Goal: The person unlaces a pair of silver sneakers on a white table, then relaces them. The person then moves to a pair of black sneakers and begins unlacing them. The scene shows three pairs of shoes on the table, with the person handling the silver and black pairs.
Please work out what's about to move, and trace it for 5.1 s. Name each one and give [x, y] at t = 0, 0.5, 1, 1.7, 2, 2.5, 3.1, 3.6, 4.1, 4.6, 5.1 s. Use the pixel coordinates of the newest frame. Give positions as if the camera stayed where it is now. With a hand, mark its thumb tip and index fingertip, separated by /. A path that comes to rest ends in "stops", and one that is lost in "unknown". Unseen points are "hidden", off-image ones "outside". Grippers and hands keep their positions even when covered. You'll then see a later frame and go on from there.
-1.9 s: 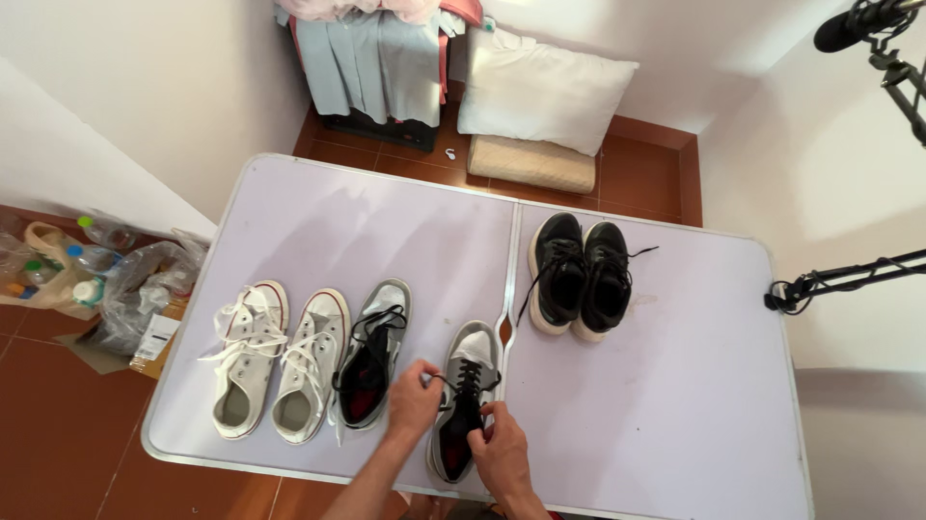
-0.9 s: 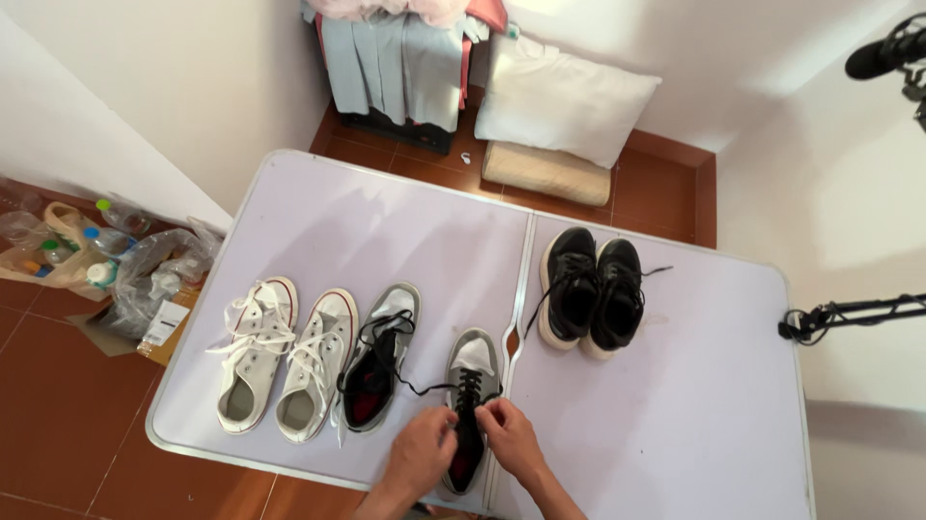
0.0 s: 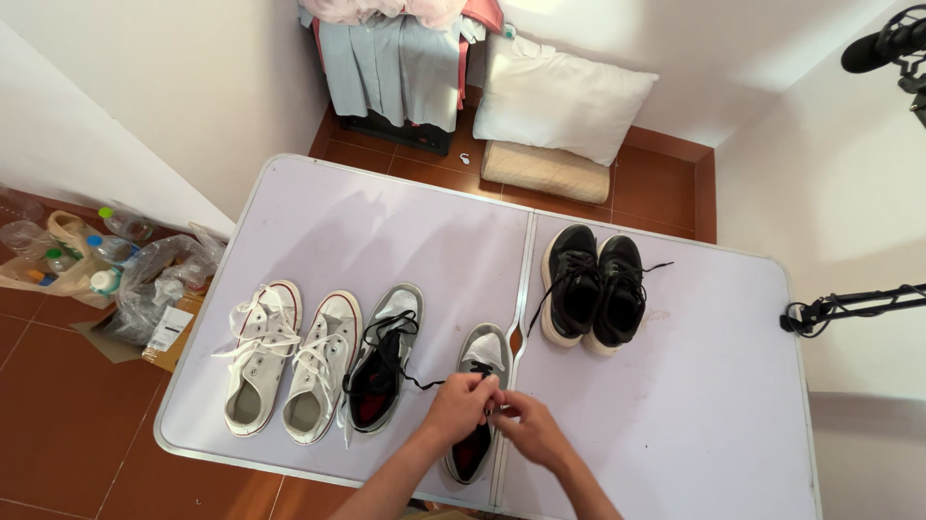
silver and gray sneaker: [476, 402] [475, 401] [479, 398] [488, 391] [482, 391] [479, 393] [465, 398] [459, 389] [476, 352] [470, 355] [473, 365]
black shoelace: [479, 378] [483, 378] [496, 379] [493, 378] [483, 376] [480, 379] [470, 383] [471, 372] [480, 334] [474, 337] [483, 345]
left hand: [494, 379]/[497, 401] [470, 416]/[457, 388] [502, 411]/[518, 407] [474, 412]/[482, 388] [469, 404]/[473, 387] [456, 399]/[468, 389] [458, 404]/[461, 394] [469, 376]/[466, 367] [465, 340]/[466, 336] [459, 326]/[458, 317] [470, 319]/[480, 299]
right hand: [495, 408]/[493, 401] [538, 373]/[535, 367] [552, 403]/[545, 401] [511, 395]/[509, 385] [486, 397]/[481, 385] [492, 413]/[489, 384] [475, 419]/[478, 394] [473, 402]/[481, 386] [487, 356]/[492, 341] [483, 364]/[486, 351] [486, 375]/[492, 362]

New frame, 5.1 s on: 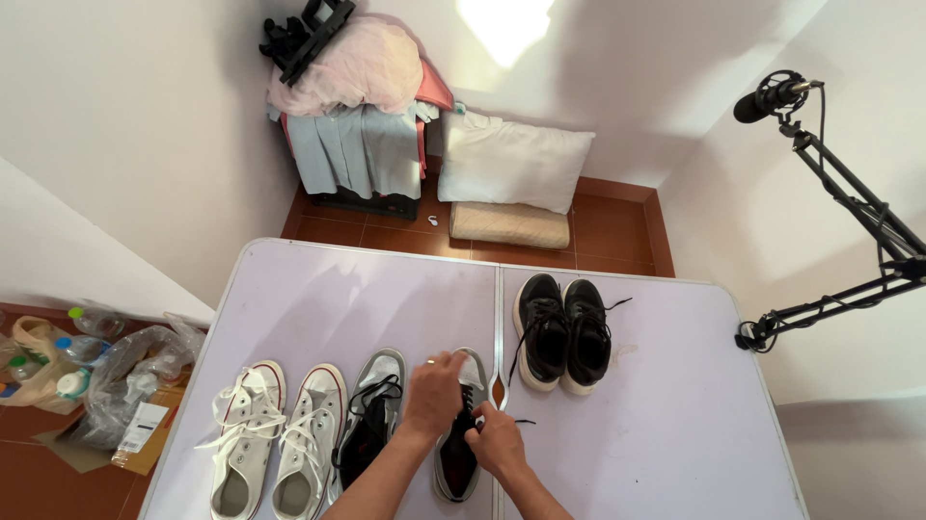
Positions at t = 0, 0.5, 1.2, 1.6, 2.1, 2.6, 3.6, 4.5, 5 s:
left hand: [451, 379]/[458, 357] [428, 391]/[424, 385] [461, 435]/[465, 415] [479, 426]/[470, 422] [473, 414]/[478, 404] [469, 362]/[473, 382] [459, 433]/[467, 417] [474, 422]/[468, 417] [478, 406]/[473, 408]
right hand: [473, 432]/[477, 418] [473, 434]/[479, 418] [474, 412]/[480, 413] [479, 395]/[477, 390] [486, 396]/[487, 395] [485, 415]/[486, 408] [469, 432]/[471, 421] [482, 408]/[476, 397] [496, 424]/[489, 405]

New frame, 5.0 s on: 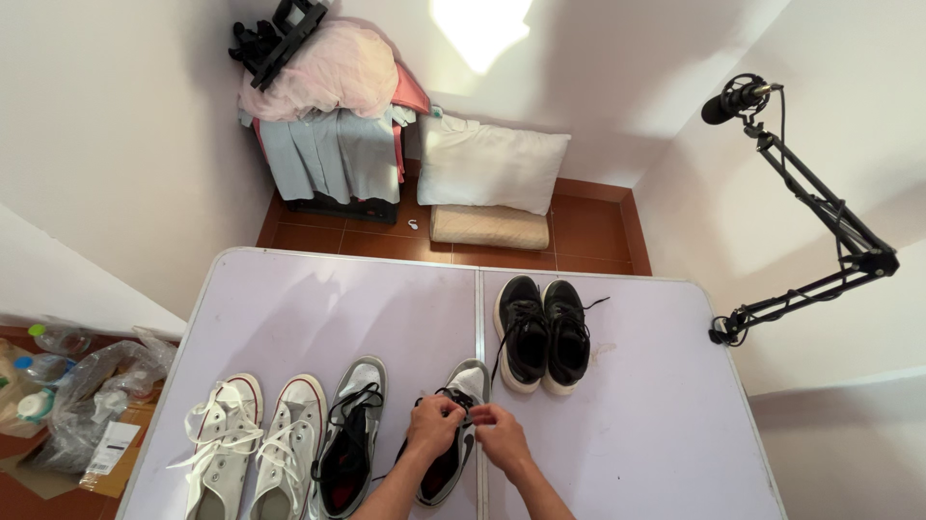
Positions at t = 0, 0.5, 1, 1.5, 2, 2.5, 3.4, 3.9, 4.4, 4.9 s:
black shoelace: [459, 402] [451, 409] [444, 401] [460, 393] [456, 407] [451, 410] [453, 412] [452, 412] [443, 414] [443, 414]
left hand: [461, 411]/[456, 413] [440, 437]/[437, 419] [465, 418]/[461, 419] [443, 413]/[441, 405] [431, 432]/[440, 414] [435, 443]/[445, 440] [446, 427]/[436, 421] [444, 416]/[436, 403] [413, 389]/[414, 382] [447, 367]/[443, 373]
right hand: [479, 428]/[472, 409] [459, 419]/[463, 425] [471, 387]/[469, 386] [494, 393]/[484, 398] [453, 442]/[465, 413] [458, 441]/[458, 421] [465, 421]/[469, 429] [445, 436]/[469, 424] [436, 423]/[437, 433] [442, 433]/[437, 416]

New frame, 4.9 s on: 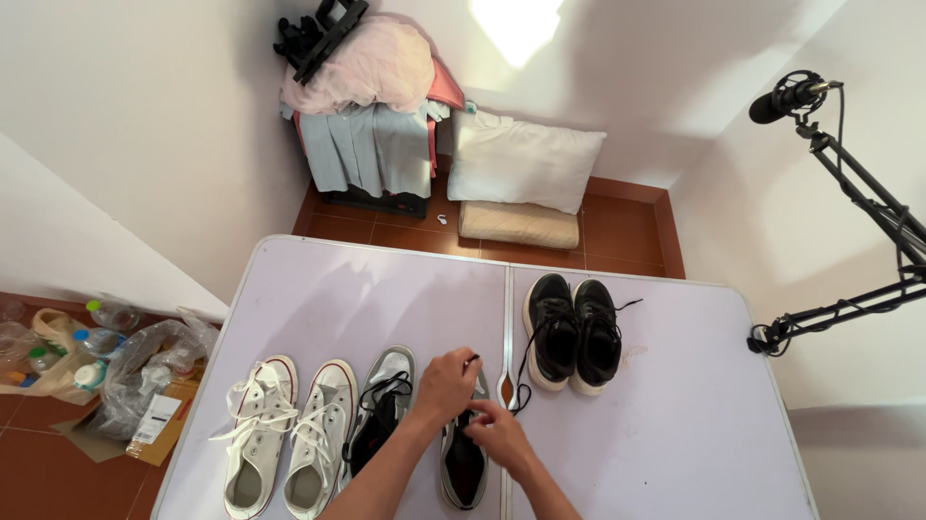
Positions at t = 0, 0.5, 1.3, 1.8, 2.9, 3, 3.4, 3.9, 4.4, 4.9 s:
black shoelace: [472, 406] [464, 410] [464, 409] [467, 409] [487, 418] [485, 416] [478, 416] [486, 401] [480, 397] [477, 398]
left hand: [478, 359]/[473, 366] [469, 495]/[470, 492] [457, 428]/[459, 412] [458, 425]/[462, 417] [464, 420]/[470, 414] [470, 427]/[469, 416] [482, 427]/[478, 415] [474, 381]/[477, 389] [466, 436]/[470, 414] [461, 438]/[461, 418]
right hand: [469, 425]/[465, 408] [485, 409]/[473, 388] [464, 428]/[475, 408] [465, 430]/[473, 418] [513, 416]/[519, 400] [500, 430]/[508, 420] [479, 395]/[479, 405] [495, 407]/[491, 416] [507, 361]/[512, 361] [471, 449]/[483, 434]

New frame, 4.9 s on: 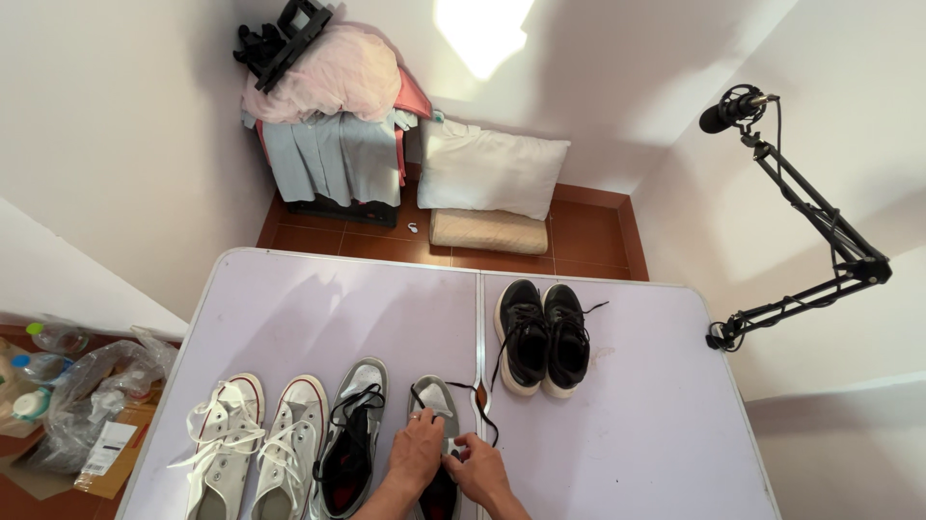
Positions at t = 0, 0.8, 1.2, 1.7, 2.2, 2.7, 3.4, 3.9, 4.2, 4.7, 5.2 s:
left hand: [437, 448]/[437, 428] [427, 434]/[433, 419] [437, 411]/[435, 411] [447, 425]/[445, 421] [445, 378]/[446, 385] [444, 454]/[435, 438] [442, 456]/[449, 443] [438, 437]/[435, 421] [443, 445]/[445, 424] [456, 419]/[452, 427] [462, 427]/[462, 424]
right hand: [447, 459]/[459, 443] [446, 436]/[445, 444] [453, 432]/[450, 435] [459, 394]/[450, 400] [479, 422]/[477, 427] [452, 433]/[457, 424] [460, 413]/[460, 413] [455, 436]/[461, 433] [457, 420]/[456, 406] [484, 406]/[477, 398] [468, 392]/[472, 393]

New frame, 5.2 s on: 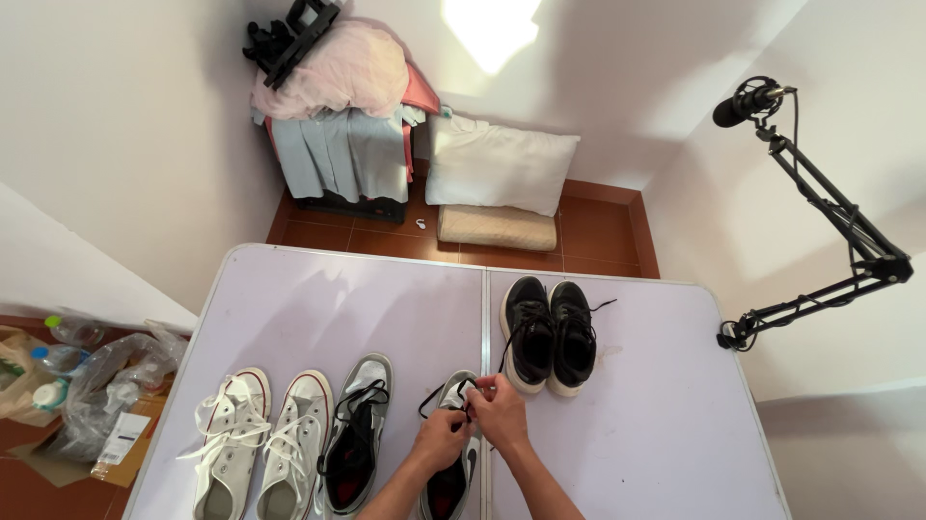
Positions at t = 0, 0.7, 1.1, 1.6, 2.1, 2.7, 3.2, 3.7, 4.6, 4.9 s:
black shoelace: [462, 399] [460, 403] [473, 408] [454, 411] [483, 424] [480, 413] [462, 414] [470, 417] [459, 413] [468, 411]
left hand: [467, 424]/[467, 422] [438, 434]/[430, 428] [456, 416]/[464, 387] [469, 486]/[483, 459] [455, 460]/[468, 451] [444, 439]/[436, 418] [441, 447]/[438, 423] [441, 418]/[436, 416] [430, 423]/[434, 419] [441, 404]/[440, 404]
right hand: [472, 390]/[477, 390] [500, 397]/[496, 396] [515, 440]/[522, 417] [463, 428]/[464, 414] [517, 362]/[510, 360] [451, 431]/[446, 422] [450, 430]/[455, 425] [458, 429]/[462, 419] [466, 407]/[461, 407] [448, 439]/[451, 430]

